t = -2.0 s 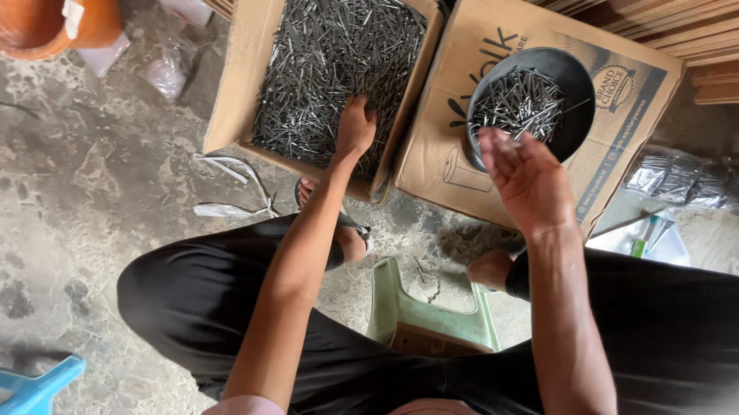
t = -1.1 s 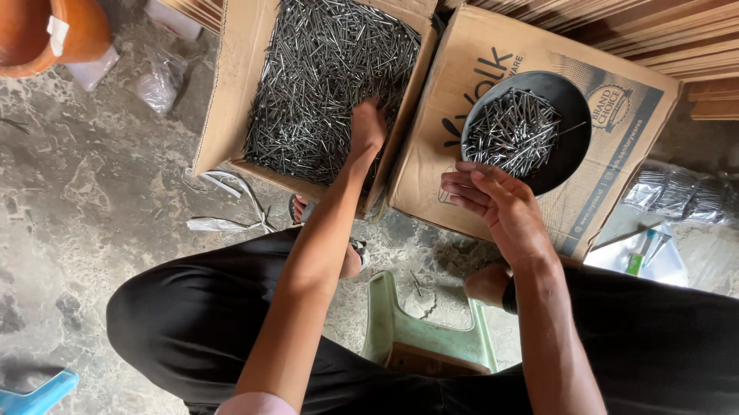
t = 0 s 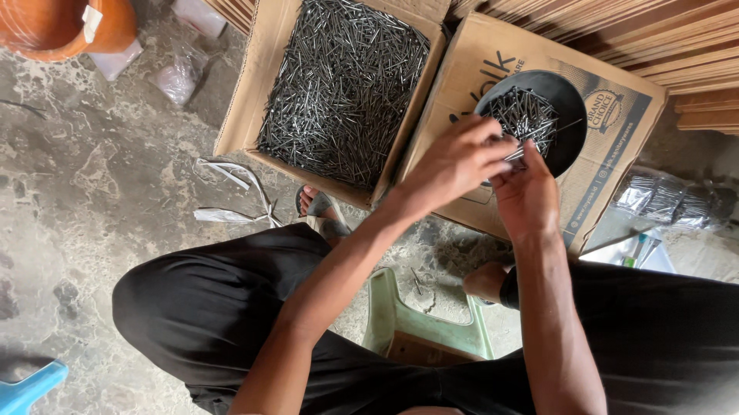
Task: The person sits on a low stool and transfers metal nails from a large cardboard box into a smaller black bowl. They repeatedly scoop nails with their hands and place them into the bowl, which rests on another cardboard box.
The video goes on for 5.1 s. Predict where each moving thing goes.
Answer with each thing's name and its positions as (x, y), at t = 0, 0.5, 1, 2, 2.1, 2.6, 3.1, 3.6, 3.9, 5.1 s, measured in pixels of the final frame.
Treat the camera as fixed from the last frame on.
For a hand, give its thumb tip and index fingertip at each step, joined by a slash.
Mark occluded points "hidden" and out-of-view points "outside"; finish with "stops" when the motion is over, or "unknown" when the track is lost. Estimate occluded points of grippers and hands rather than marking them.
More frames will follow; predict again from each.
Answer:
handful of metal nails: hidden hidden hidden (347, 105) (363, 93) (503, 147) hidden hidden hidden hidden
left hand: (502, 160)/(511, 154) (388, 119)/(376, 105) (390, 117)/(387, 116) (352, 103)/(361, 120) (369, 94)/(375, 110) (491, 162)/(492, 150) (382, 132)/(380, 132) (397, 116)/(390, 103) (391, 120)/(391, 114) (485, 121)/(481, 112)
right hand: (534, 143)/(508, 138) (540, 140)/(503, 138) (501, 152)/(478, 144) (481, 161)/(463, 154) (480, 159)/(463, 153) (518, 145)/(488, 144) (529, 144)/(499, 143) (489, 156)/(467, 152) (484, 155)/(466, 152) (536, 140)/(512, 134)

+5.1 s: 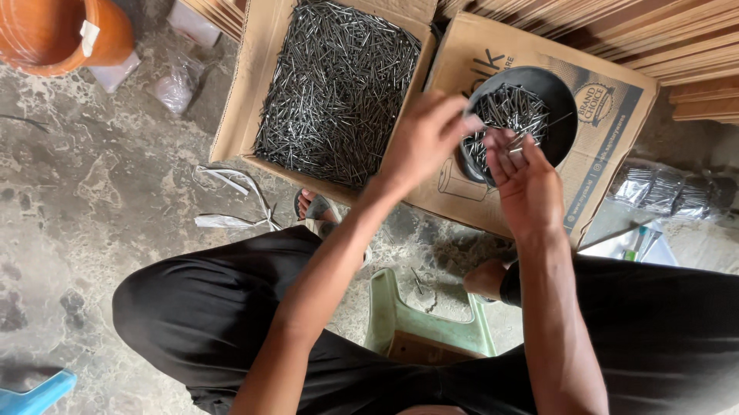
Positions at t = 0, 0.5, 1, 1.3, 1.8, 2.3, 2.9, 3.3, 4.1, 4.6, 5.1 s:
handful of metal nails: hidden hidden hidden hidden (351, 133) (475, 125) (503, 151) (505, 151) hidden hidden hidden
left hand: (475, 121)/(471, 112) (381, 130)/(370, 125) (383, 137)/(383, 138) (372, 142)/(371, 144) (358, 137)/(356, 142) (459, 134)/(463, 137) (503, 154)/(499, 159) (507, 161)/(506, 162) (484, 128)/(497, 105) (339, 171)/(338, 148) (343, 169)/(342, 164)
right hand: (526, 137)/(502, 133) (501, 149)/(475, 143) (459, 164)/(444, 157) (457, 166)/(443, 160) (450, 171)/(437, 165) (500, 137)/(480, 133) (550, 141)/(513, 148) (522, 144)/(504, 135) (533, 143)/(507, 141) (483, 151)/(463, 147) (466, 158)/(450, 153)

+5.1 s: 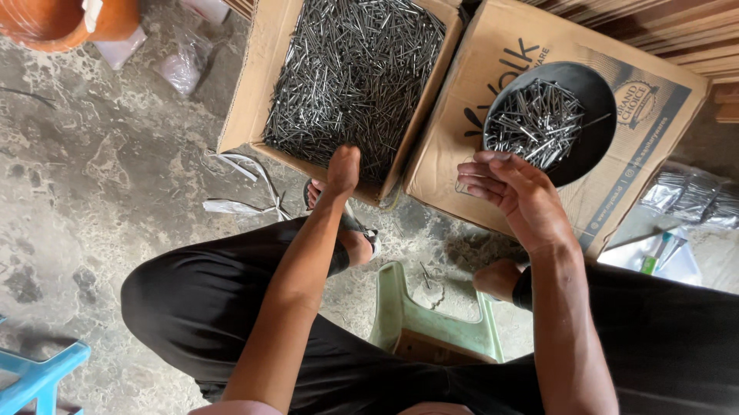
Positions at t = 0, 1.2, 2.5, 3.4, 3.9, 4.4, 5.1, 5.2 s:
handful of metal nails: hidden (359, 158) (544, 169) hidden hidden hidden hidden hidden
handful of metal nails: hidden hidden hidden hidden (366, 148) (428, 153) (514, 167) (547, 148)
left hand: (357, 158)/(356, 152) (359, 176)/(361, 173) (525, 173)/(556, 158) (382, 172)/(385, 164) (373, 161)/(375, 159) (443, 151)/(445, 152) (509, 163)/(512, 122) (469, 120)/(468, 95)
right hand: (496, 163)/(478, 155) (494, 169)/(478, 162) (566, 151)/(541, 145) (530, 157)/(511, 145) (524, 163)/(509, 153) (506, 172)/(498, 155) (501, 176)/(495, 174) (536, 160)/(526, 159)

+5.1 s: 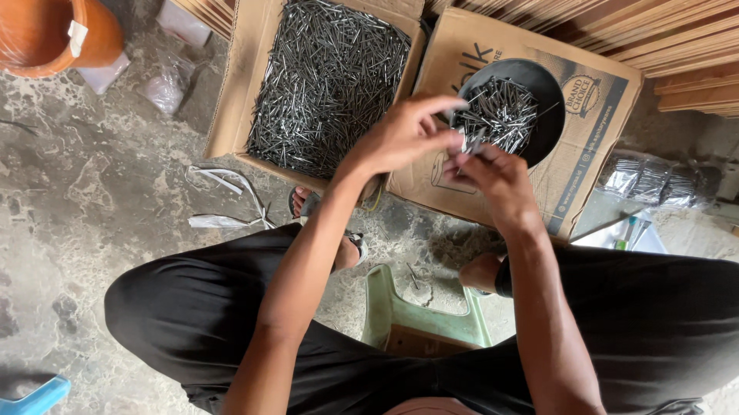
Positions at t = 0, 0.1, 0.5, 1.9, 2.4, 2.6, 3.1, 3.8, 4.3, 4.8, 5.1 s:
handful of metal nails: (471, 146) (498, 128) hidden hidden hidden hidden hidden hidden hidden hidden hidden
handful of metal nails: hidden hidden hidden (345, 156) (385, 95) (470, 118) (500, 132) hidden hidden hidden hidden
handful of metal nails: hidden hidden hidden hidden hidden hidden hidden hidden hidden (350, 166) (343, 149)
left hand: (464, 139)/(465, 106) (429, 110)/(428, 90) (356, 175)/(364, 164) (349, 159)/(353, 153) (382, 98)/(385, 91) (465, 123)/(469, 107) (486, 135)/(509, 100) (350, 173)/(352, 159) (351, 173)/(357, 165) (355, 181)/(359, 182) (351, 172)/(349, 166)
right hand: (460, 155)/(455, 155) (489, 139)/(481, 140) (523, 125)/(498, 125) (487, 142)/(466, 136) (468, 150)/(458, 143) (483, 133)/(470, 126) (537, 126)/(497, 131) (498, 136)/(491, 129) (507, 132)/(496, 130) (504, 133)/(489, 130) (502, 135)/(489, 132)

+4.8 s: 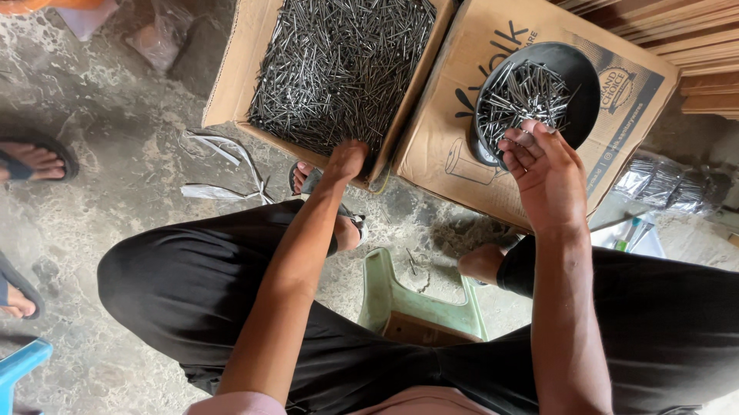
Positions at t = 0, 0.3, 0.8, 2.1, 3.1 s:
handful of metal nails: (357, 145) (350, 126) (393, 98) hidden hidden
left hand: (362, 162)/(365, 163) (357, 151)/(356, 145) (396, 85)/(397, 81) (361, 161)/(371, 151) (365, 152)/(368, 159)
right hand: (542, 129)/(526, 123) (540, 131)/(526, 126) (537, 134)/(522, 127) (509, 144)/(488, 133) (506, 146)/(485, 134)

